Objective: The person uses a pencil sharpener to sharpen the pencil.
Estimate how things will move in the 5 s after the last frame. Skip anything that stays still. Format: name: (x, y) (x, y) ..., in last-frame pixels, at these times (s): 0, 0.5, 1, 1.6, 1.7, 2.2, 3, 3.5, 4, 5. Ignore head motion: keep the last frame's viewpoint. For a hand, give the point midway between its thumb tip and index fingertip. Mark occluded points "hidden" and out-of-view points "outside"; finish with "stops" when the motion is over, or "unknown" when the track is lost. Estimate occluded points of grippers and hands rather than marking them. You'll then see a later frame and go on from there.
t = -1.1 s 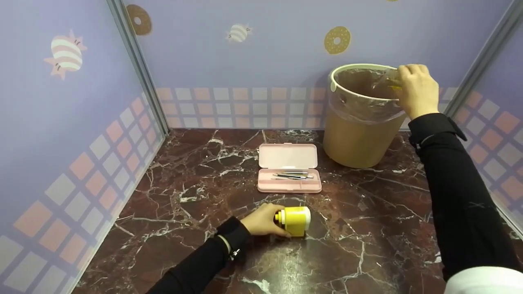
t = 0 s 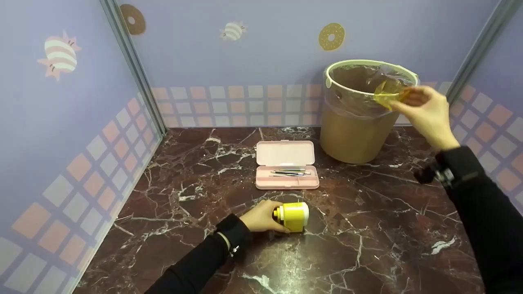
yellow and white pencil sharpener: (293, 216) (294, 217) (294, 216) (294, 217) (294, 216) (293, 216) (293, 216) (293, 216) (316, 205) (417, 179)
translucent yellow shavings drawer: (389, 94) (347, 171) (322, 220) (313, 223) (312, 222) (306, 225) hidden hidden hidden hidden
left hand: (285, 221) (285, 220) (285, 220) (285, 221) (285, 221) (285, 220) (285, 221) (285, 220) (277, 199) (255, 156)
right hand: (392, 96) (351, 171) (327, 214) (317, 216) (316, 216) (307, 217) (298, 218) (297, 218) (320, 209) (413, 188)

